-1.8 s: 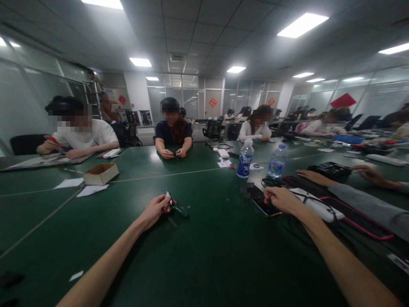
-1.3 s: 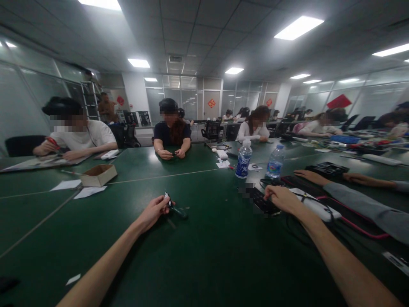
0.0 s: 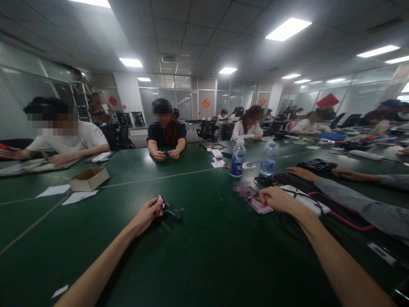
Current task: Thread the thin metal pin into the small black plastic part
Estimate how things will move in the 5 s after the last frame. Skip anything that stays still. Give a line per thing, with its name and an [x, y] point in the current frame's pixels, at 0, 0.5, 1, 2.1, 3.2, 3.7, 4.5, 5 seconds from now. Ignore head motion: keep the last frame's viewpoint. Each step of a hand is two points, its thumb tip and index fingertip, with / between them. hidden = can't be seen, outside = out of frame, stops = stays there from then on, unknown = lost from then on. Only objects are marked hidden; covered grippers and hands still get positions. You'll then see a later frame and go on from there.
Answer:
right hand: [269, 200]/[265, 205] [270, 199]/[266, 206] [267, 198]/[260, 202] [265, 199]/[258, 202] [267, 198]/[260, 202] [265, 198]/[257, 200] [274, 196]/[270, 201] [272, 195]/[266, 200]

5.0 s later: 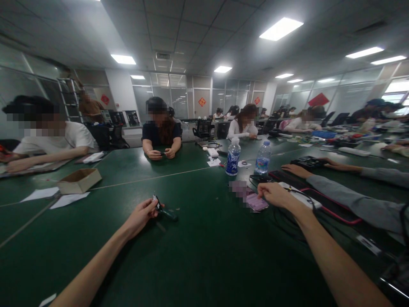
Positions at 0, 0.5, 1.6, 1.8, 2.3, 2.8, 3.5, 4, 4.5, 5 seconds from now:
right hand: [266, 193]/[261, 198] [259, 196]/[250, 198] [270, 193]/[265, 197] [270, 193]/[265, 197] [262, 193]/[258, 199] [259, 195]/[257, 200] [266, 192]/[262, 198] [260, 192]/[257, 197] [256, 197]/[249, 199] [261, 193]/[260, 199]

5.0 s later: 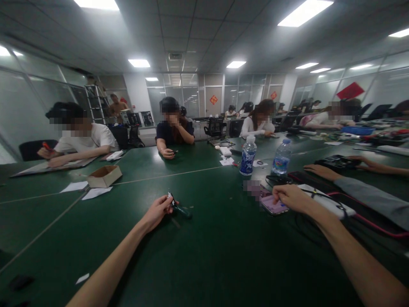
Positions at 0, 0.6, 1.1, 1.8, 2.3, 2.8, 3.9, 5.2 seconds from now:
green and black screwdriver: [182, 210] [182, 209] [182, 209] [181, 209] [182, 210] [182, 209] [182, 210] [190, 206]
right hand: [280, 195]/[278, 200] [280, 194]/[278, 200] [282, 192]/[279, 198] [285, 195]/[282, 201] [279, 192]/[275, 197] [273, 194]/[269, 199] [281, 190]/[276, 196] [187, 208]/[188, 208]

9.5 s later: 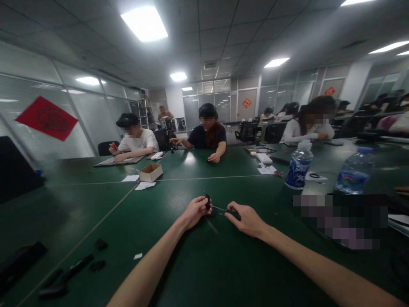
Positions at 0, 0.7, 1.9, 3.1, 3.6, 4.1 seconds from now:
small black plastic part: [208, 202] [208, 203] [206, 206] [200, 203] [203, 205] [199, 202]
green and black screwdriver: [229, 211] [228, 214] [225, 218] [260, 188] [247, 193] [233, 189]
left hand: [209, 199]/[211, 201] [211, 198]/[211, 203] [207, 195]/[209, 203] [199, 192]/[202, 196] [205, 194]/[204, 200] [205, 204]/[204, 201]
right hand: [226, 214]/[227, 213] [227, 216]/[226, 215] [221, 219]/[218, 219] [258, 185]/[253, 187] [240, 196]/[244, 200] [229, 194]/[232, 195]

